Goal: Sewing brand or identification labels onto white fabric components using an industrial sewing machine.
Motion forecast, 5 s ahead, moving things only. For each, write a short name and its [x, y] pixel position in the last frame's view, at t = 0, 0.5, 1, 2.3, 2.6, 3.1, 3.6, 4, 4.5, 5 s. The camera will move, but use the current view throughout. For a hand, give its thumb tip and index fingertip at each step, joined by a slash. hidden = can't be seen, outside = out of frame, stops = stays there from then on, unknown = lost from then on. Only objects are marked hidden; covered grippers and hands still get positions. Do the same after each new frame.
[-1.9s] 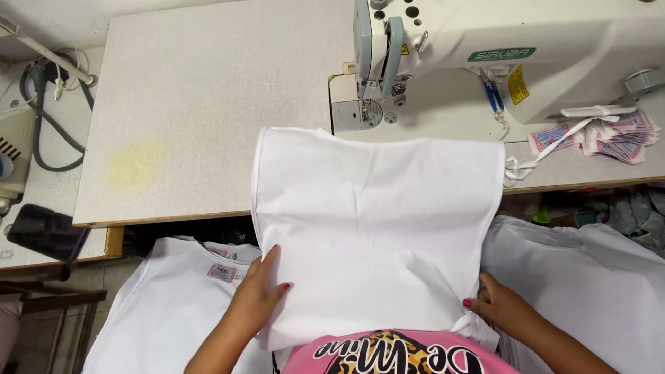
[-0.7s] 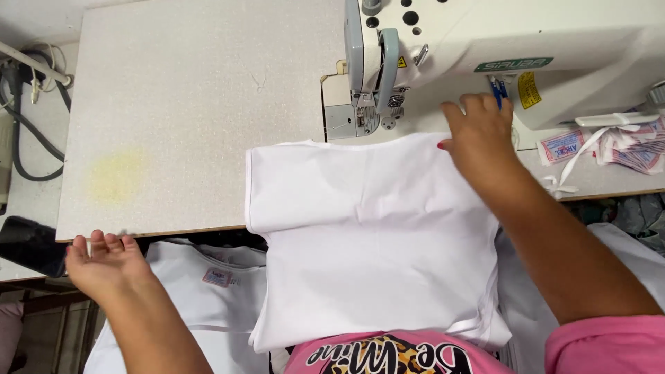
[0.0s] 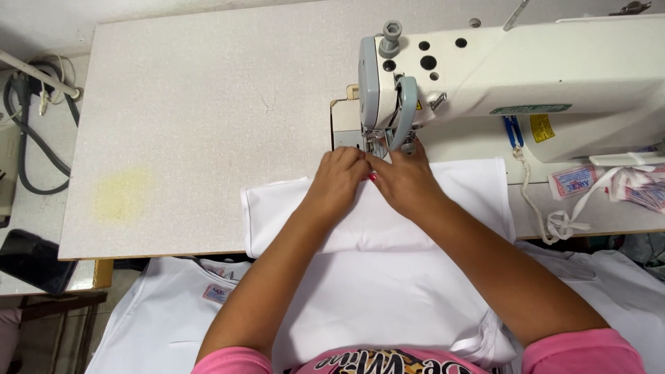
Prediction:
white sleeveless shirt: [378, 255] [381, 249] [369, 242] stops
red and blue brand label: [574, 182] [574, 182] [574, 182] [529, 207] [399, 270] [386, 242] [381, 237] [382, 236] [381, 240] [355, 194]
left hand: [365, 173]/[362, 177] [315, 114]/[312, 111] [358, 186]/[344, 152] [409, 328]/[414, 313] [412, 265]/[413, 248] [377, 228]/[366, 225] [376, 232]/[378, 220] [377, 230]/[379, 223] [380, 231]/[382, 230] [362, 177]/[363, 177]
right hand: [374, 172]/[363, 153] [402, 191]/[398, 170] [390, 186]/[397, 152] [546, 238]/[529, 226] [422, 249]/[411, 254] [401, 238]/[414, 223] [393, 237]/[390, 226] [388, 235]/[384, 224] [390, 232]/[386, 230] [411, 191]/[401, 185]

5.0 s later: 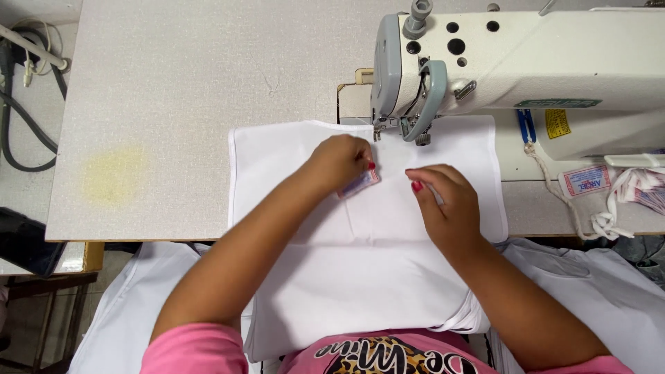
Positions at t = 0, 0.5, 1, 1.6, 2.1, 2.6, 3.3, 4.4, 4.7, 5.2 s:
red and blue brand label: [359, 182] [367, 161] [358, 149] [357, 142] [359, 142] stops
small white size tag: hidden hidden hidden hidden hidden hidden [524, 118] hidden hidden [390, 250]
left hand: [366, 164]/[367, 164] [371, 152]/[370, 149] [359, 181]/[356, 160] [354, 178]/[352, 152] [354, 177]/[353, 150] [389, 270]/[393, 259] [382, 264]/[390, 254] [397, 272]/[404, 266] [393, 265]/[399, 260] [381, 228]/[384, 232]
right hand: [418, 181]/[407, 174] [393, 169]/[380, 165] [394, 171]/[375, 163] [390, 164]/[375, 155] [392, 166]/[376, 155] [476, 112]/[475, 106] [531, 122]/[535, 122] [537, 105]/[561, 83] [529, 95]/[549, 84] [398, 259]/[393, 259]

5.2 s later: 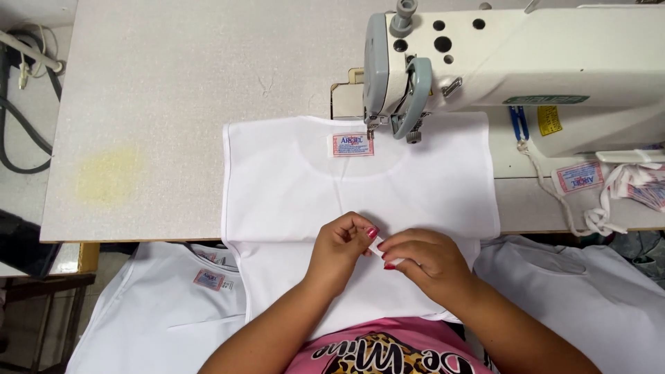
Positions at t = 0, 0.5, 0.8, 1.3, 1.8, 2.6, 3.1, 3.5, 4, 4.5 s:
small white size tag: [381, 249] [380, 246] [378, 240] [383, 230] [390, 146] [377, 147] stops
left hand: [372, 228]/[375, 232] [378, 232]/[384, 233] [370, 233]/[369, 227] [372, 232]/[369, 220] [364, 169]/[365, 148] [361, 172]/[367, 152] stops
right hand: [388, 258]/[383, 259] [387, 244]/[389, 236] [383, 248]/[389, 222] [392, 228]/[399, 218] [398, 144]/[403, 138] [379, 142]/[380, 134] [558, 162]/[561, 155] [620, 176]/[637, 159] [595, 181]/[623, 149] [598, 186]/[632, 150]

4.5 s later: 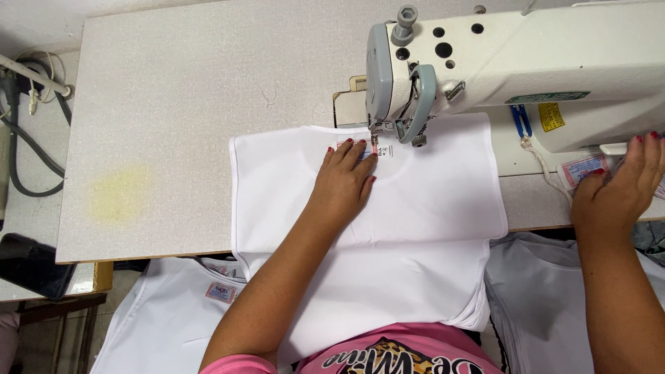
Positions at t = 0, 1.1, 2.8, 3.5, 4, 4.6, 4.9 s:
white sleeveless shirt: [368, 232] [370, 225] [410, 234] [405, 241] [403, 242] [397, 238] [397, 238]
red and blue brand label: [365, 149] hidden [403, 167] [392, 187] [389, 188] [381, 178] [380, 176]
small white size tag: [386, 151] hidden [427, 169] [417, 182] stops
left hand: [369, 178]/[373, 157] [367, 160]/[369, 138] [424, 203]/[418, 167] [369, 189]/[365, 152] [370, 181]/[375, 180] [369, 184]/[371, 181] [370, 183]/[370, 180]
right hand: [607, 176]/[638, 138] [614, 181]/[608, 155] unknown

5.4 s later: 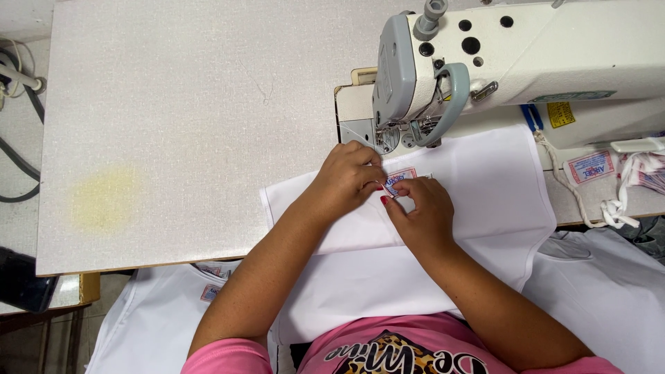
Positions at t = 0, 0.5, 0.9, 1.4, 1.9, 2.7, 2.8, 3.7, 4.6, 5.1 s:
white sleeveless shirt: [405, 239] [405, 239] [405, 239] [405, 239] [405, 239] [411, 226] stops
red and blue brand label: [399, 180] [399, 178] [399, 178] [400, 178] [399, 178] [401, 155] [401, 149] [400, 143] stops
left hand: [381, 185]/[379, 182] [380, 180]/[380, 180] [380, 185]/[381, 182] [379, 182]/[381, 182] [377, 173]/[378, 182] [383, 179]/[388, 156] [381, 174]/[387, 151] [383, 171]/[386, 143] stops
right hand: [392, 199]/[398, 190] [395, 198]/[394, 192] [395, 199]/[394, 192] [395, 199]/[393, 193] [392, 204]/[385, 197] [400, 185]/[389, 168] [399, 180]/[388, 161] [404, 176]/[386, 155] stops

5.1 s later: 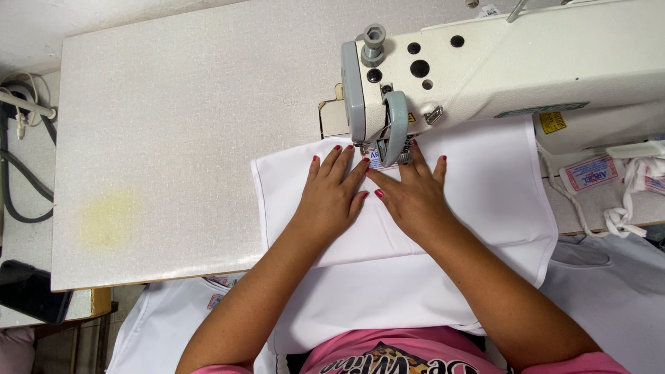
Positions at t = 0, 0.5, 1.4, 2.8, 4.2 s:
white sleeveless shirt: [400, 237] [399, 238] [401, 240] [400, 240] [386, 272]
red and blue brand label: [378, 156] [377, 155] [383, 157] [382, 155] [377, 235]
left hand: [364, 191]/[366, 161] [364, 191]/[367, 161] [362, 191]/[367, 168] [359, 195]/[364, 169] [367, 294]/[365, 241]
right hand: [383, 188]/[365, 167] [382, 188]/[365, 167] [605, 171]/[642, 140] outside outside

